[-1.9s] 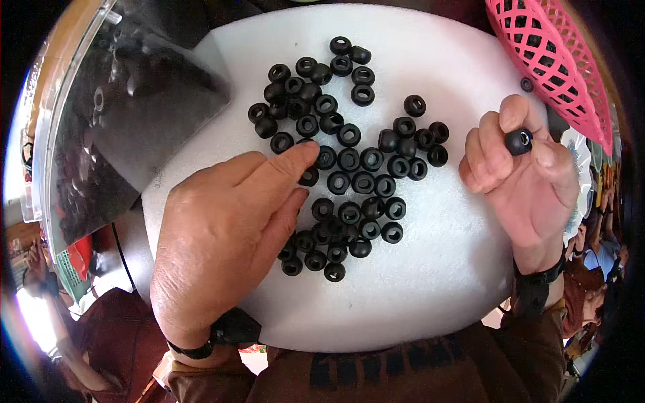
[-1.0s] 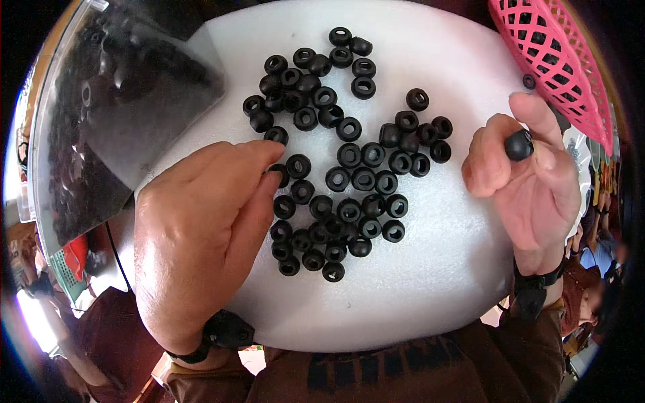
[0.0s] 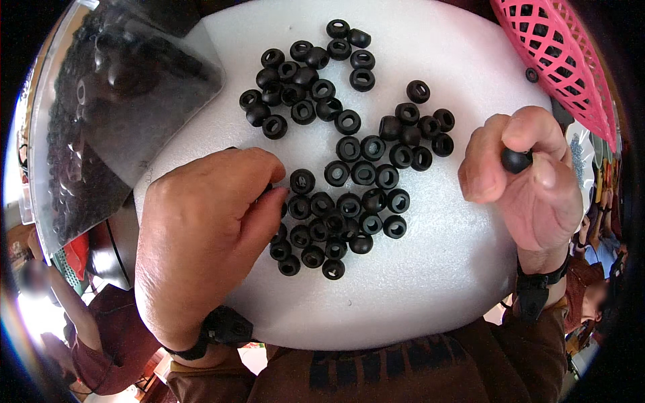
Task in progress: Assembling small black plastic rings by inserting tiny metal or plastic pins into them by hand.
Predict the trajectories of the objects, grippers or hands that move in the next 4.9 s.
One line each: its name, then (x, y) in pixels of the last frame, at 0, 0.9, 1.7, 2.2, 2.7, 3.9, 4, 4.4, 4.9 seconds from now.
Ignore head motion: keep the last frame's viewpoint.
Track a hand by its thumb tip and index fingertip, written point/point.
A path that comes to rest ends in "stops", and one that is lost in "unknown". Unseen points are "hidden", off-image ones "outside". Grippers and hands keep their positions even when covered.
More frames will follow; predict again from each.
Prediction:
black plastic ring with metal spring: (516, 159) (512, 152) (507, 160) (498, 162) (498, 153) (558, 223) (573, 275) outside outside
black plastic ring: (301, 181) (301, 181) (330, 181) (335, 189) (338, 183) (460, 91) (477, 110) (488, 129) (505, 129)
left hand: (265, 195)/(266, 181) (304, 193)/(298, 163) (310, 201)/(321, 167) (305, 199)/(312, 181) (312, 198)/(324, 170) (445, 95)/(437, 84) (462, 111)/(458, 100) (473, 132)/(473, 115) (477, 128)/(488, 115)
right hand: (544, 163)/(502, 138) (529, 183)/(481, 122) (524, 193)/(482, 135) (517, 197)/(472, 144) (510, 179)/(456, 127) (559, 265)/(550, 202) (562, 326)/(563, 304) outside outside

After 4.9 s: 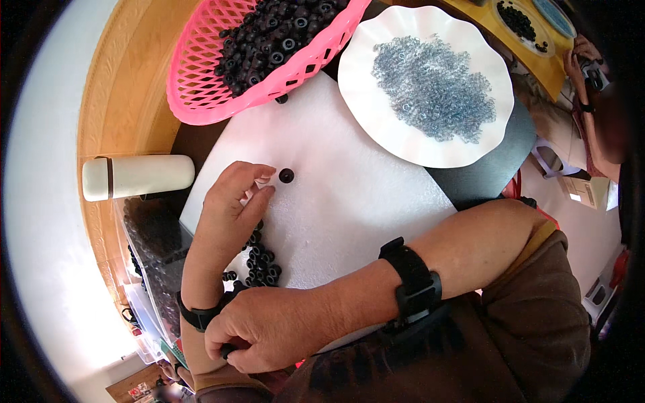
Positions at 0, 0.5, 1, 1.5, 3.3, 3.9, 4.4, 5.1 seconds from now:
black plastic ring with metal spring: (228, 352) (230, 358) (241, 365) (237, 327) (321, 373) (335, 369) (267, 381) hidden
left hand: (269, 192)/(271, 174) (253, 181)/(257, 170) (213, 223)/(215, 212) (167, 284)/(162, 266) (63, 279)/(69, 268) (97, 253)/(109, 259) (138, 276)/(147, 276) (158, 271)/(163, 265)
right hand: (239, 359)/(228, 355) (241, 367)/(231, 363) (254, 367)/(245, 364) (243, 339)/(231, 332) (323, 375)/(313, 370) (344, 374)/(320, 354) (275, 386)/(257, 376) (261, 338)/(247, 337)

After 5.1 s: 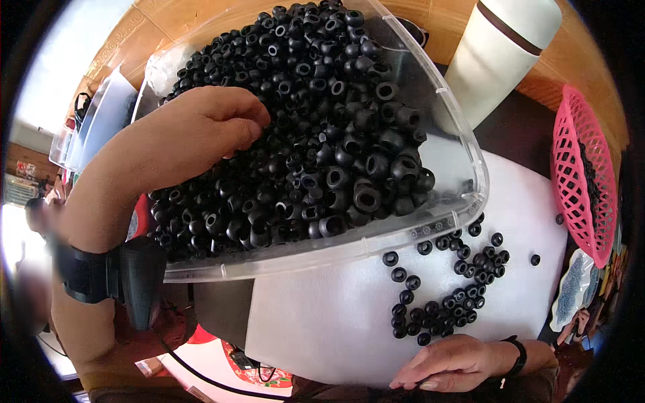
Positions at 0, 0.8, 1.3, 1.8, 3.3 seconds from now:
handful of black rings and pins: hidden hidden hidden (282, 150) (124, 141)
left hand: (251, 131)/(260, 129) (275, 134)/(277, 138) (287, 135)/(298, 126) (306, 125)/(304, 125) (158, 58)/(157, 101)
right hand: (426, 384)/(401, 380) (421, 386)/(407, 382) (422, 382)/(407, 378) (421, 383)/(406, 378) (409, 388)/(388, 381)

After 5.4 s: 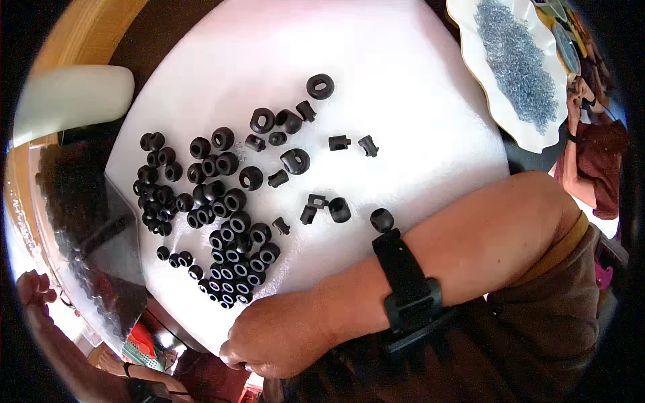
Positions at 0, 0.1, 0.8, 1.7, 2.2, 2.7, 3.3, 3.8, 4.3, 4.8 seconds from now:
handful of black rings and pins: hidden hidden hidden (73, 288) (61, 296) (95, 225) (278, 139) (278, 156) (264, 164) (264, 164)
right hand: (259, 367)/(250, 365) (259, 363)/(251, 362) (252, 361)/(241, 358) (253, 359)/(244, 353) (254, 356)/(245, 351) (253, 355)/(244, 352) (251, 342)/(245, 339) (251, 350)/(247, 347) unknown

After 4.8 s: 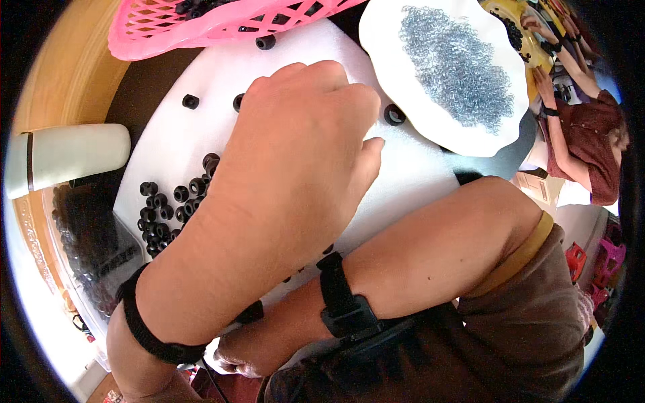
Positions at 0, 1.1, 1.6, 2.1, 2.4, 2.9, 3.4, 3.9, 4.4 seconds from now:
black plastic ring with metal spring: hidden hidden hidden hidden hidden (189, 347) (143, 358) (154, 325) (154, 318)
black plastic ring: (394, 115) (206, 149) (219, 157) hidden hidden hidden hidden hidden hidden
black plastic ring: (190, 102) (190, 102) (200, 114) hidden hidden hidden hidden hidden hidden
small black plastic pin: hidden hidden hidden hidden hidden (114, 320) (122, 380) (134, 336) (140, 325)
left hand: (350, 146)/(353, 116) (209, 152)/(199, 148) (216, 115)/(217, 90) (270, 163)/(276, 137) (284, 165)/(282, 151) (119, 322)/(105, 310) (125, 391)/(106, 354) (142, 350)/(118, 310) (149, 335)/(124, 307)

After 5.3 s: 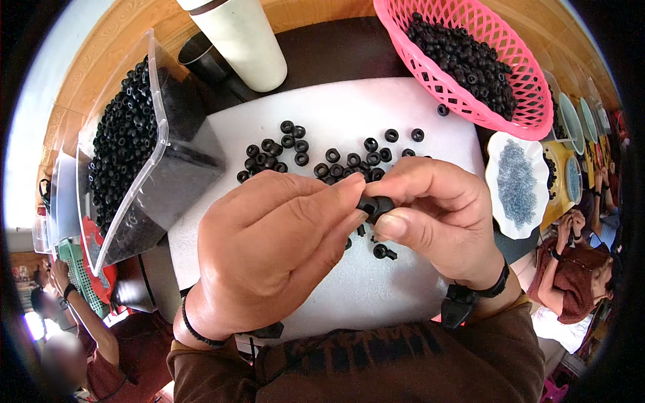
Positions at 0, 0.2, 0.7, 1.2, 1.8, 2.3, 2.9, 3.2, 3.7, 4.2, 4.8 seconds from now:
black plastic ring with metal spring: (381, 210) (372, 211) (379, 203) (376, 200) (373, 206) (364, 215) (372, 215) (374, 215) (368, 215) (363, 214) (359, 229)
left hand: (340, 217)/(352, 184) (331, 216)/(349, 182) (343, 211)/(356, 177) (348, 213)/(359, 167) (354, 215)/(360, 171) (344, 217)/(354, 180) (347, 223)/(364, 177) (356, 222)/(368, 168) (359, 222)/(370, 160) (357, 214)/(353, 164) (366, 226)/(351, 179)
right hand: (381, 225)/(370, 195) (372, 228)/(364, 200) (376, 219)/(378, 188) (377, 218)/(370, 188) (384, 229)/(376, 190) (398, 192)/(363, 191) (414, 193)/(373, 185) (413, 192)/(369, 183) (410, 194)/(373, 183) (390, 196)/(361, 184) (382, 212)/(358, 202)

